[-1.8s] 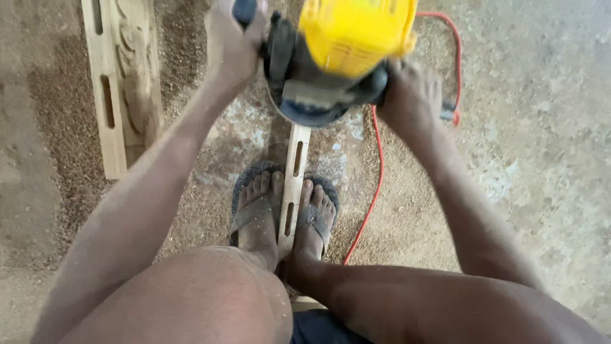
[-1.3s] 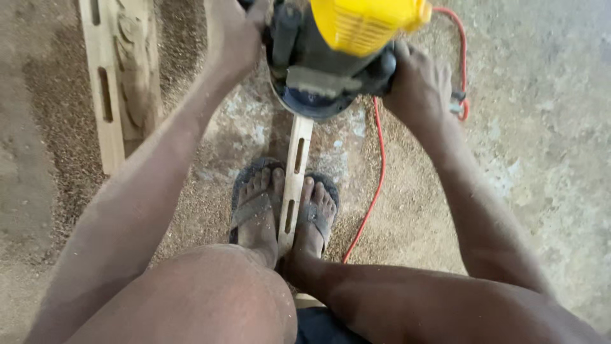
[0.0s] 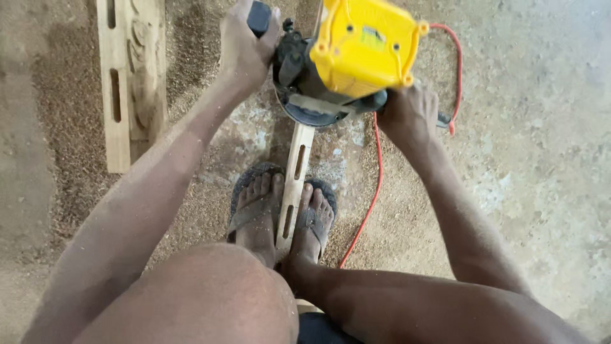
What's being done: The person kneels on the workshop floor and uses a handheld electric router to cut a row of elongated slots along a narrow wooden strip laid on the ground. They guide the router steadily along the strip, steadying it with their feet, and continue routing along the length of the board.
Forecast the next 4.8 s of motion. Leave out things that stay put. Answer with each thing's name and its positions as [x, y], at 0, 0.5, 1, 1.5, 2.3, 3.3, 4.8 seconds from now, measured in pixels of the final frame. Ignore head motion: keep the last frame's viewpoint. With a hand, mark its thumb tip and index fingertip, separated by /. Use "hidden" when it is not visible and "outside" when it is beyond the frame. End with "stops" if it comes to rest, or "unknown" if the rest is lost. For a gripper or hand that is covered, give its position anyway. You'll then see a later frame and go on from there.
yellow and black electric router: [340, 61] [341, 64] [350, 39] [343, 78] [342, 77] outside [346, 12]
left hand: [273, 15]/[265, 22] [274, 13]/[264, 13] outside/[270, 4] [273, 40]/[265, 52] [277, 22]/[268, 31] outside outside
right hand: [382, 92]/[386, 84] [386, 91]/[388, 86] [381, 83]/[387, 61] [387, 114]/[382, 108] [382, 110]/[384, 94] [406, 57]/[403, 29] [390, 57]/[397, 39]

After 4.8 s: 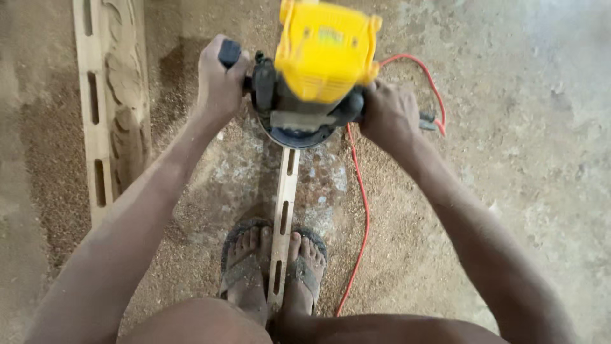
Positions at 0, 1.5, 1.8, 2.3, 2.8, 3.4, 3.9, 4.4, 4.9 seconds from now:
yellow and black electric router: [313, 76] [316, 70] [319, 59] [318, 56] [319, 55] [314, 57] [317, 54] [317, 47] [314, 48]
left hand: [246, 53]/[238, 61] [249, 45]/[242, 53] [249, 38]/[241, 48] [248, 36]/[241, 43] [250, 31]/[240, 39] [247, 29]/[240, 40] [249, 24]/[241, 29] [248, 22]/[240, 33] [250, 30]/[243, 29]
right hand: [360, 110]/[365, 93] [360, 106]/[366, 92] [356, 105]/[367, 79] [358, 103]/[366, 81] [354, 100]/[369, 80] [354, 98]/[370, 81] [354, 94]/[366, 71] [354, 98]/[368, 71] [353, 93]/[365, 71]

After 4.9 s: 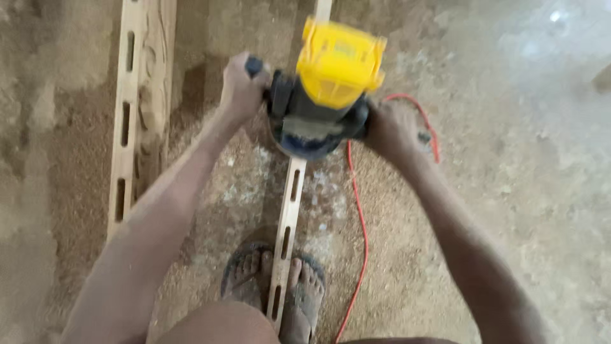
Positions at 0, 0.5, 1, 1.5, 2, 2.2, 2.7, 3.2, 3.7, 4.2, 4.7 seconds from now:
yellow and black electric router: [323, 90] [323, 91] [323, 89] [324, 99] [326, 100] [328, 76] [326, 79] [325, 82] [327, 76] [327, 91] [325, 140]
left hand: [267, 73]/[262, 72] [270, 66]/[262, 73] [268, 65]/[262, 73] [268, 69]/[260, 75] [268, 67]/[260, 72] [269, 53]/[262, 63] [270, 55]/[263, 60] [271, 55]/[263, 61] [271, 49]/[262, 54] [271, 63]/[263, 68] [265, 106]/[255, 111]
right hand: [356, 130]/[367, 111] [357, 124]/[365, 109] [361, 125]/[364, 108] [361, 128]/[363, 115] [363, 126]/[362, 115] [354, 123]/[369, 105] [356, 119]/[368, 101] [358, 120]/[363, 101] [356, 111]/[368, 95] [366, 122]/[363, 114] [364, 157]/[360, 146]

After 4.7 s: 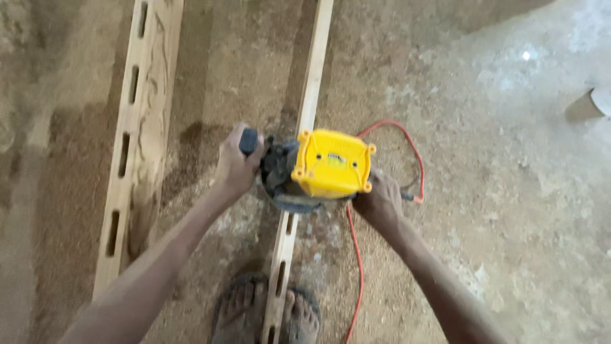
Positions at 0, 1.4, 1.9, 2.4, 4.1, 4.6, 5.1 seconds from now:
yellow and black electric router: [320, 170] hidden hidden [298, 197] [287, 169] [283, 169] [278, 169]

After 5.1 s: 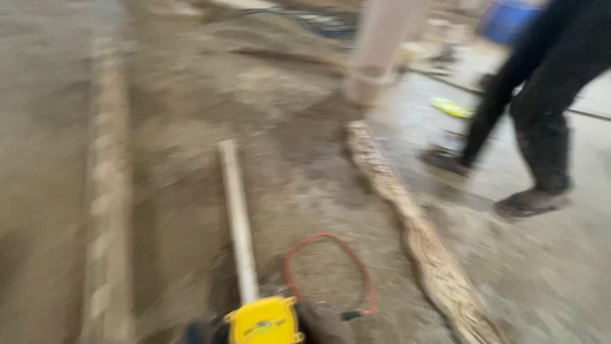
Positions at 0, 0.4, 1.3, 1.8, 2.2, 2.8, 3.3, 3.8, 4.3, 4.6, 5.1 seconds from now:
yellow and black electric router: [262, 323] [268, 317] [260, 288] [257, 278] [258, 282] [253, 274] [252, 266] [255, 277] stops
left hand: [122, 329]/[97, 306] [184, 328]/[187, 319] [203, 291]/[201, 297] [202, 287]/[199, 290] [203, 287]/[200, 293] [201, 282]/[197, 293] [200, 279]/[197, 286] [201, 287]/[197, 293] [201, 285]/[198, 295] [199, 290]/[196, 295] [201, 290]/[195, 297]
right hand: [306, 327]/[297, 305] [305, 313]/[296, 292] [310, 297]/[295, 277] [307, 286]/[291, 264] [308, 288]/[297, 272] [306, 287]/[294, 269] [301, 284]/[293, 267] [304, 288]/[290, 267] [301, 287]/[295, 273] stops

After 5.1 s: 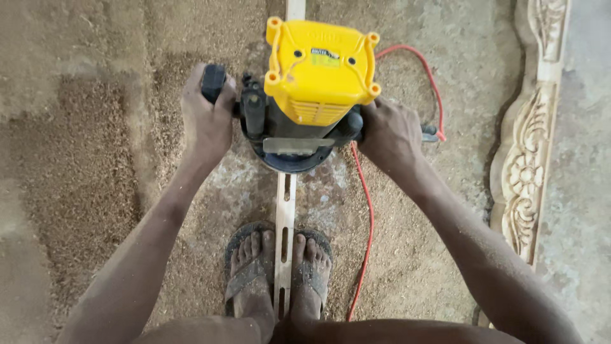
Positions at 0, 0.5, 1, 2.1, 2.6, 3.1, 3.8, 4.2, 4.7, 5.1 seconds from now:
yellow and black electric router: [307, 92] [307, 103] [286, 125] [292, 97] [300, 83] [301, 102] [302, 108] stops
left hand: [232, 81]/[223, 87] [235, 88]/[226, 93] [232, 100]/[223, 92] [239, 66]/[231, 79] [236, 56]/[226, 69] [234, 69]/[230, 84] [236, 73]/[228, 84] [235, 71]/[224, 85] [234, 71]/[227, 83] [233, 69]/[228, 79]
right hand: [362, 122]/[359, 106] [361, 128]/[359, 118] [354, 139]/[355, 116] [350, 125]/[354, 108] [341, 122]/[353, 98] [351, 121]/[355, 105] [351, 118]/[351, 105] [353, 122]/[353, 107] stops

